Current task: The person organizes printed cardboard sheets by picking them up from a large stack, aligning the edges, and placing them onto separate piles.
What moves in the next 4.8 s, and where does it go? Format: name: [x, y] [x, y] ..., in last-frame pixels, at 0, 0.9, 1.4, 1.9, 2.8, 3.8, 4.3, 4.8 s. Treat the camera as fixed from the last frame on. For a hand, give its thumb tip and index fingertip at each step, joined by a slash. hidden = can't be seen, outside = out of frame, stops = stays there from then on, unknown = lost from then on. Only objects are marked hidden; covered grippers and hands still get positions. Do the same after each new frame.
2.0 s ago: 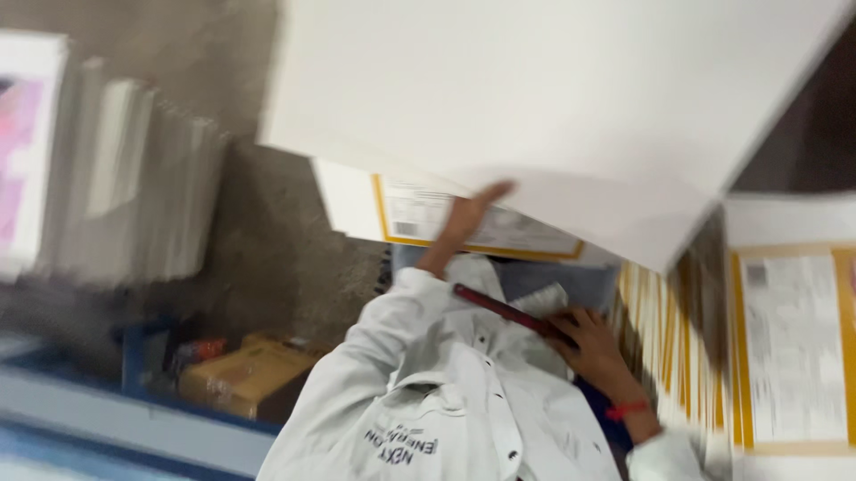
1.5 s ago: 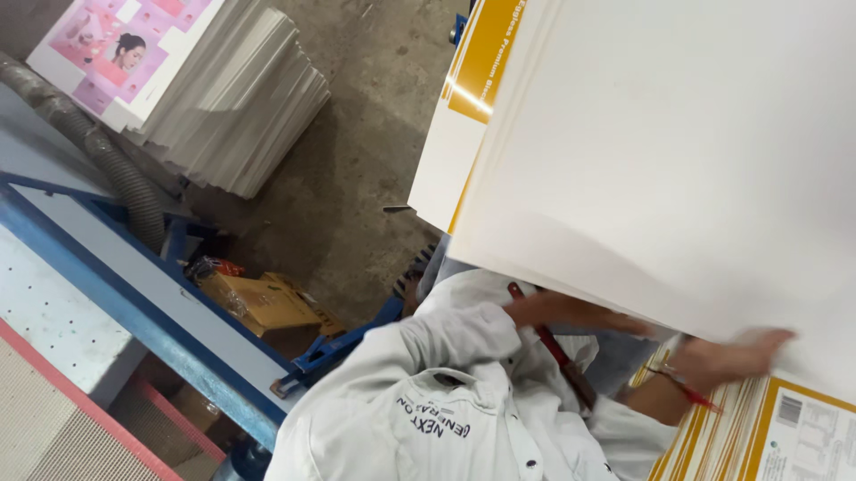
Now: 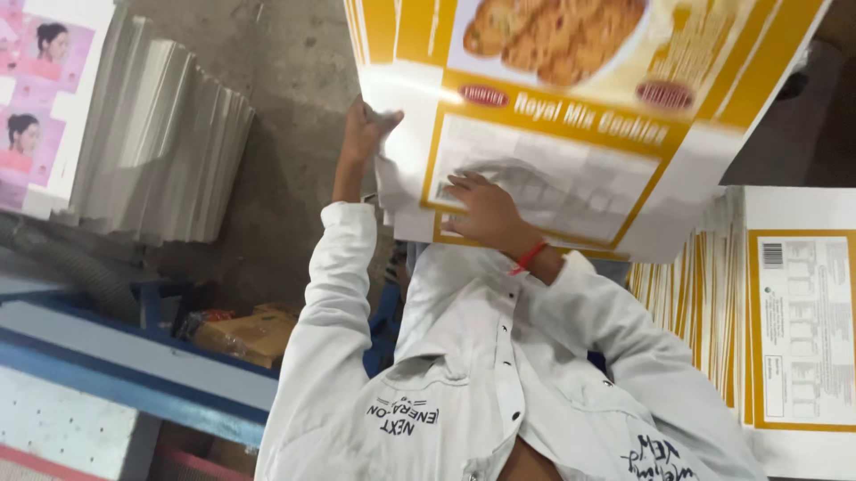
batch of printed cookie-box sheets: [568, 87] [582, 101] [588, 96] [577, 96] [580, 71] outside outside outside
left hand: [402, 118]/[393, 102] [373, 73]/[373, 84] [403, 76]/[384, 74] [409, 127]/[386, 96] [422, 152]/[420, 139] outside [790, 279]/[810, 231] [793, 290]/[820, 237]
right hand: [450, 224]/[450, 189] [779, 149]/[766, 148] [774, 122]/[803, 108] [702, 197]/[723, 176] [632, 240]/[646, 225] [845, 476]/outside outside outside

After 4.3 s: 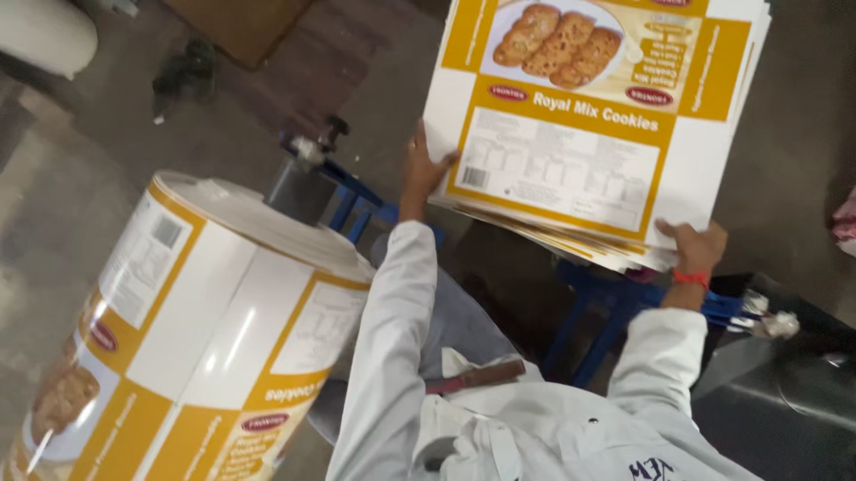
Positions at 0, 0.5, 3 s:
batch of printed cookie-box sheets: [595, 60] [600, 68] [523, 176]
large roll of printed sheets: [187, 341] [187, 341] [244, 303]
left hand: [460, 148]/[421, 113] [468, 154]/[425, 116] [130, 465]/[116, 474]
right hand: [662, 215]/[682, 206] [684, 219]/[724, 214] [334, 195]/[349, 174]

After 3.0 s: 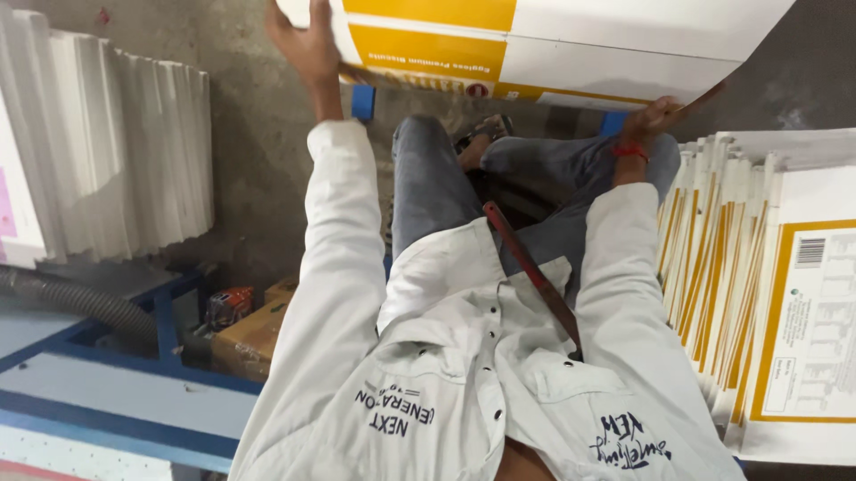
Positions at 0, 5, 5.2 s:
long red knife: [532, 277] outside [701, 45]
large roll of printed sheets: [535, 40] outside [519, 38]
right hand: [682, 88]/[704, 91] [706, 24]/[717, 21] [671, 74]/[680, 79]

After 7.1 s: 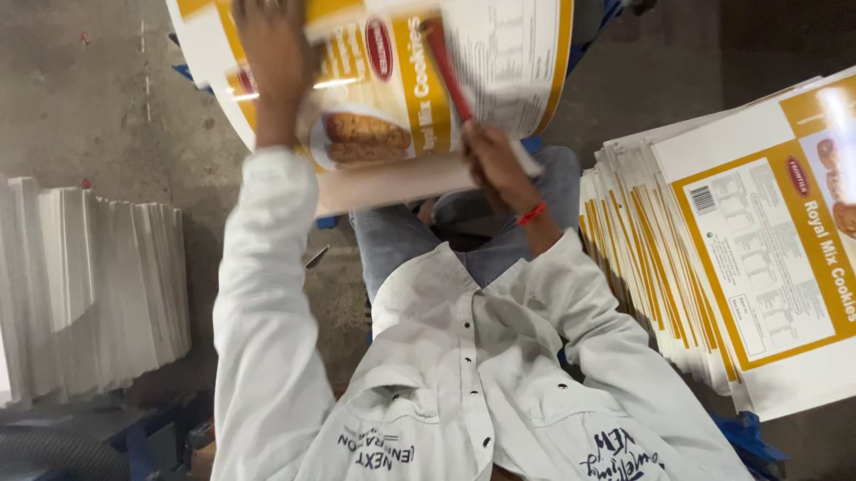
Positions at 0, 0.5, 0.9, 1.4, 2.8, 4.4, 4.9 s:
batch of printed cookie-box sheets: [267, 20] [346, 5] [389, 36] hidden [301, 8] hidden [384, 46]
long red knife: [461, 107] [552, 74] [449, 142] [574, 67] [570, 76] [536, 103] [585, 87]
large roll of printed sheets: [401, 80] [400, 88] [405, 111] hidden [404, 87] hidden [416, 128]
left hand: [323, 47]/outside [328, 43]/outside [312, 66]/[313, 22] unknown
right hand: [472, 123]/[468, 149] [547, 70]/[528, 85] [450, 132]/[447, 158] [576, 57]/[557, 78] [578, 56]/[560, 75] [535, 111]/[523, 132] [589, 75]/[571, 93]

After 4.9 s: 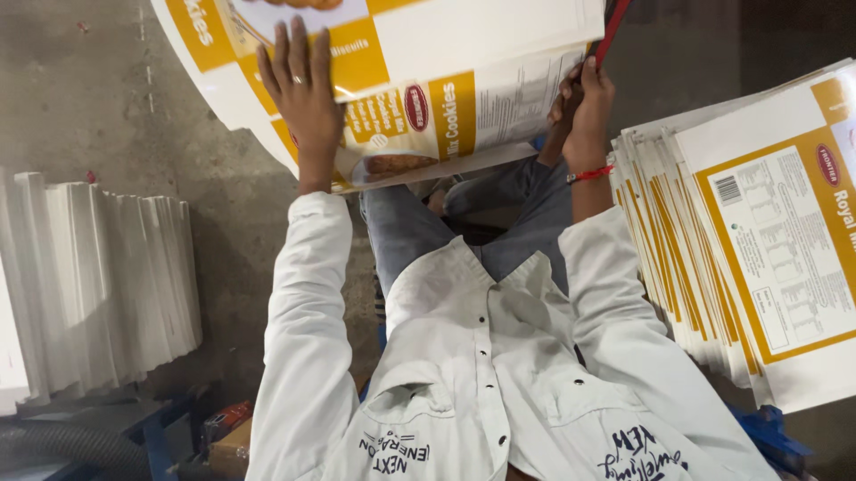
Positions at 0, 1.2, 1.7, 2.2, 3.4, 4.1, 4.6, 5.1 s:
batch of printed cookie-box sheets: [381, 33] hidden [271, 12] [327, 28] outside [405, 78] [403, 86] [403, 101]
long red knife: [588, 73] outside [586, 55] [611, 71] [579, 50] [537, 190] [512, 272] [512, 272]
large roll of printed sheets: [415, 118] [407, 46] [409, 59] [425, 80] [416, 53] [466, 155] stops
right hand: [592, 61]/[574, 79] [554, 20]/[582, 2] [549, 92]/[563, 91] [594, 93]/[570, 103] [575, 43]/[562, 61] [524, 272]/[524, 267] [632, 106]/[583, 100] [552, 60]/[557, 44]

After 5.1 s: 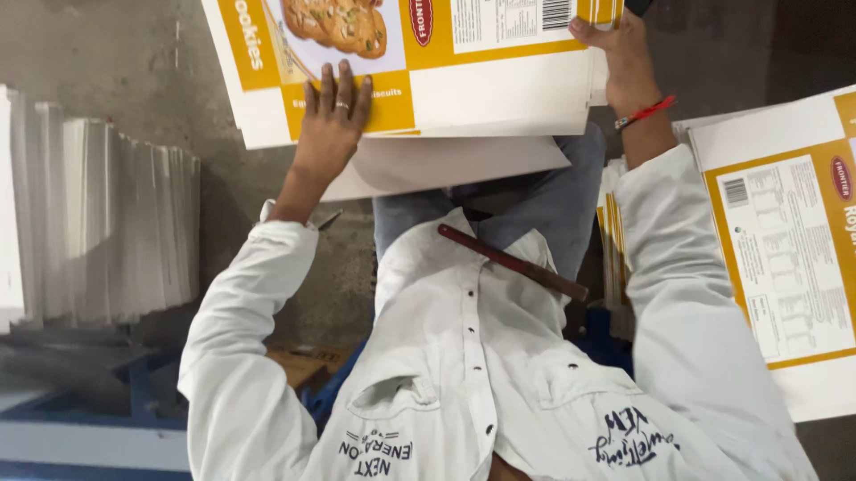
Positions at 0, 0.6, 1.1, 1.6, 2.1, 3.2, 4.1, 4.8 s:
batch of printed cookie-box sheets: [415, 60] [475, 111] [414, 53] [393, 89] [395, 70] [462, 45] [425, 70] [405, 108]
long red knife: [511, 262] [511, 262] [511, 262] [511, 262] [511, 262] [511, 262] hidden [586, 271]
left hand: [350, 113]/[364, 74] [313, 152]/[324, 153] [278, 177]/[313, 130] [295, 205]/[289, 189] [256, 204]/[252, 191] [316, 130]/[308, 112] [453, 163]/[449, 150] [562, 179]/[563, 181]
right hand: [574, 29]/[582, 13] [594, 228]/[596, 195] [510, 139]/[503, 122] [624, 116]/[603, 97] [657, 23]/[664, 21] [826, 106]/outside [391, 203]/[390, 167] [618, 303]/[628, 279]

